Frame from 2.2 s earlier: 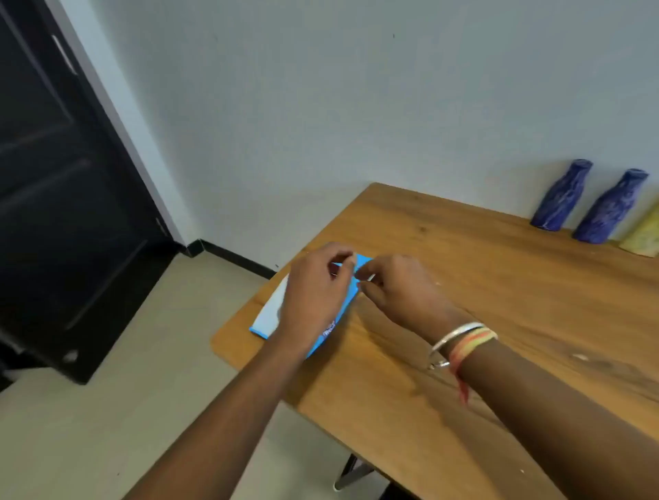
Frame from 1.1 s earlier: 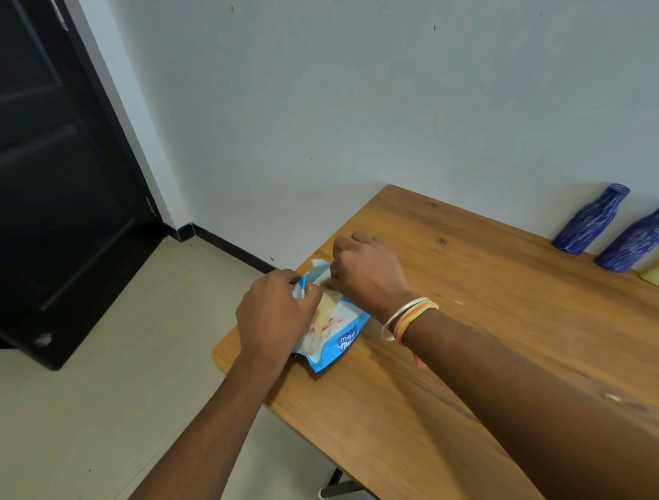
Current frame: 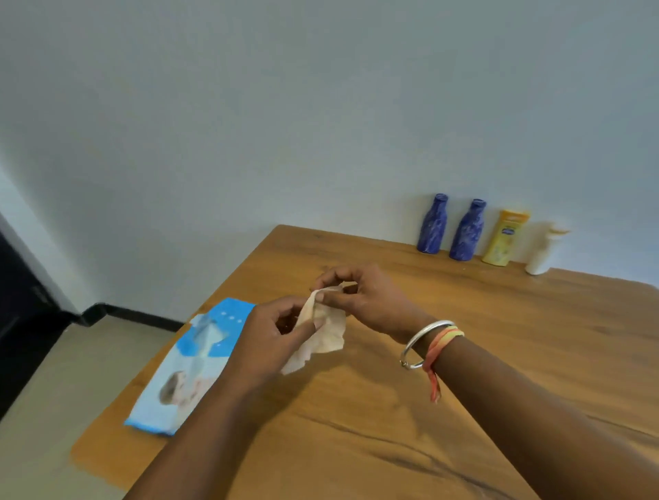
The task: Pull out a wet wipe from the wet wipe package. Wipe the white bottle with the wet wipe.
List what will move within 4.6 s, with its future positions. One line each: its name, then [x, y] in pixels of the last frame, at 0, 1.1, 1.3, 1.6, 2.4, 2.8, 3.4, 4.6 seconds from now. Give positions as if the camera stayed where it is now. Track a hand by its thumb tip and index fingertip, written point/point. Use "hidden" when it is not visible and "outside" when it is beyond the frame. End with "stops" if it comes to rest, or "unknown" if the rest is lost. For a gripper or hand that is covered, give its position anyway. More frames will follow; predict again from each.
white wet wipe: [320, 330] [520, 333] [520, 336] [516, 337] [482, 317] [479, 339] [485, 325] [438, 374]
white bottle with orange ring: [546, 250] [546, 250] [546, 250] [552, 250] [497, 292] [485, 308] [478, 301] [458, 353]
left hand: [320, 319]/[321, 310] [518, 310]/[527, 312] [516, 309]/[525, 312] [513, 310]/[525, 316] [461, 294]/[479, 292] [491, 307]/[488, 296] [481, 304]/[488, 296] [477, 309]/[482, 321]
right hand: [320, 295]/[318, 294] [526, 281]/[532, 276] [543, 269]/[578, 247] [538, 262]/[566, 250] [498, 303]/[504, 290] [495, 325]/[495, 308] [496, 329]/[502, 304] [470, 376]/[467, 342]

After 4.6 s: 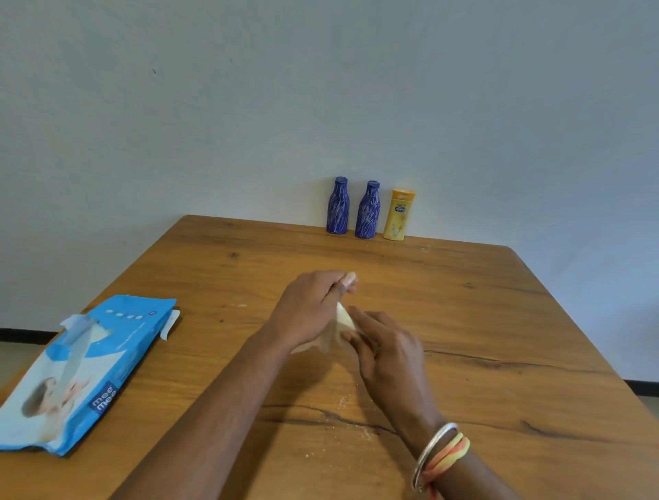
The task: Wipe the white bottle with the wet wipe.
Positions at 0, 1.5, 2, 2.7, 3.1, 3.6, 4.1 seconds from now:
white wet wipe: [321, 338] [318, 282] [306, 273] [300, 288] [313, 283] [290, 307] hidden
white bottle with orange ring: [343, 318] [326, 324] [309, 280] [303, 293] [313, 315] [289, 281] [278, 283]
left hand: [350, 275]/[358, 287] [305, 306]/[335, 288] [266, 284]/[318, 265] [279, 290]/[319, 270] [282, 298]/[325, 276] [265, 258]/[289, 250] [263, 264]/[311, 251]
right hand: [346, 334]/[343, 305] [334, 269]/[324, 260] [295, 314]/[300, 266] [297, 286]/[321, 237] [316, 267]/[344, 236] [310, 315]/[314, 273] [275, 289]/[289, 241]

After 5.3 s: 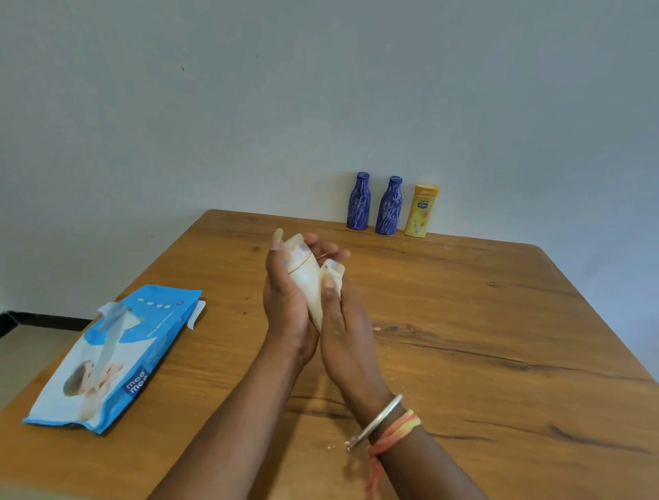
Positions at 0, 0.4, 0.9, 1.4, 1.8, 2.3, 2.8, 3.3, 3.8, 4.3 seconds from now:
white wet wipe: [333, 276] [336, 305] [354, 290] [346, 280] [346, 258] [330, 281] [369, 270] [452, 245] [479, 204] [468, 204]
white bottle with orange ring: [306, 278] [298, 276] [309, 280] [326, 267] [336, 299] [329, 306] [361, 294] [432, 279] [463, 225] [453, 220]
left hand: [280, 236]/[320, 243] [260, 231]/[303, 236] [275, 234]/[324, 239] [330, 269]/[357, 270] [358, 302]/[356, 289] [356, 301]/[352, 293] [376, 295]/[369, 275] [445, 279]/[438, 249] [461, 230]/[459, 202] [452, 212]/[445, 208]
right hand: [328, 278]/[309, 278] [329, 309]/[306, 300] [345, 295]/[338, 272] [348, 286]/[341, 260] [346, 262]/[333, 261] [338, 285]/[334, 267] [365, 273]/[378, 244] [447, 248]/[445, 232] [471, 212]/[474, 200] [462, 211]/[465, 207]

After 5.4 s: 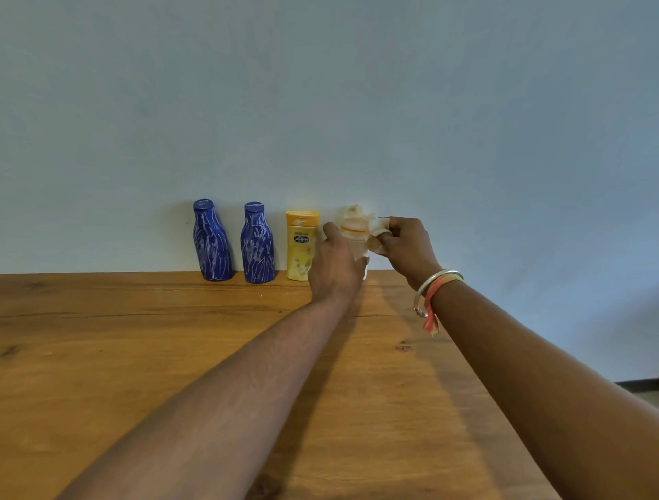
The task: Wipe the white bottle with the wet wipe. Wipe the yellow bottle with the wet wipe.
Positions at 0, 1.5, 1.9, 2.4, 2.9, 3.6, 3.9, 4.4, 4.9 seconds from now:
white wet wipe: [369, 225] [413, 249] [406, 248] [403, 231] [375, 299] [378, 306] [372, 296] [316, 274] [305, 282]
white bottle with orange ring: [354, 242] [404, 267] [424, 250] [364, 253] [361, 249] [354, 245] stops
left hand: [365, 256]/[335, 234] [408, 283]/[399, 256] [401, 267]/[389, 248] [375, 272]/[355, 252] [353, 264]/[345, 247] [361, 247]/[347, 251] [349, 257]/[342, 261] [286, 267]/[286, 258] [295, 263]/[296, 254]
right hand: [379, 233]/[370, 239] [422, 246]/[412, 247] [414, 248]/[413, 264] [418, 223]/[414, 230] [367, 272]/[370, 265] [361, 266]/[363, 260] [361, 268]/[377, 261] [337, 263]/[325, 260] [318, 275]/[304, 265]

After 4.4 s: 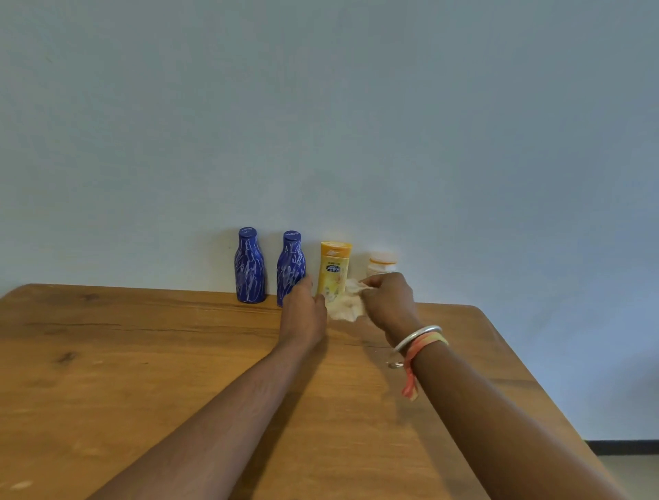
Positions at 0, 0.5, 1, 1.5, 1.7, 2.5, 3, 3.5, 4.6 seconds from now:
white wet wipe: [346, 303] [335, 310] [362, 294] [196, 365] [128, 436] [155, 383] [132, 409] [147, 467] [172, 437]
yellow lotion bottle: [333, 270] [334, 273] [281, 337] [206, 476] [184, 376] [181, 445] [170, 448] [121, 444] outside
left hand: [318, 294]/[317, 286] [327, 291]/[328, 282] [270, 352]/[275, 352] [206, 463]/[230, 453] [160, 451]/[172, 441] [154, 471]/[169, 436] [140, 474]/[148, 441] [95, 494]/[99, 446] outside/[141, 478]
right hand: [367, 294]/[355, 290] [348, 304]/[335, 294] [381, 294]/[387, 265] [171, 443]/[227, 334] outside/[152, 424] [163, 372]/[171, 386] [127, 389]/[144, 358] [144, 482]/outside [199, 398]/[259, 339]

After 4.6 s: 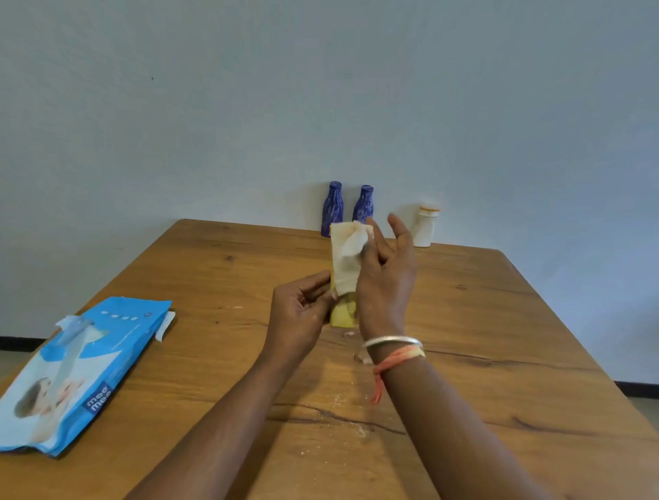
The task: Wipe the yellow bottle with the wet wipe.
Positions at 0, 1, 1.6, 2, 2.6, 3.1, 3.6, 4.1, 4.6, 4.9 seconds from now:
white wet wipe: [350, 256] [343, 274] [341, 297] [346, 296] [348, 290] [346, 292] [346, 274] [340, 285] [348, 291] [343, 284]
yellow lotion bottle: [345, 294] [309, 252] [304, 266] [305, 262] [334, 273] [336, 267] [337, 277] [343, 278] [337, 286] [337, 285]
left hand: [337, 291]/[342, 267] [338, 240]/[336, 259] [317, 260]/[332, 255] [317, 256]/[328, 255] [320, 265]/[348, 267] [326, 273]/[352, 271] [329, 272]/[356, 289] [355, 293]/[363, 290] [330, 291]/[357, 290] [318, 283]/[354, 283]
right hand: [367, 236]/[388, 217] [347, 300]/[350, 272] [352, 303]/[345, 284] [358, 297]/[356, 287] [355, 281]/[351, 309] [359, 289]/[370, 268] [346, 266]/[344, 260] [349, 259]/[343, 275] [360, 266]/[348, 287] [355, 274]/[342, 287]

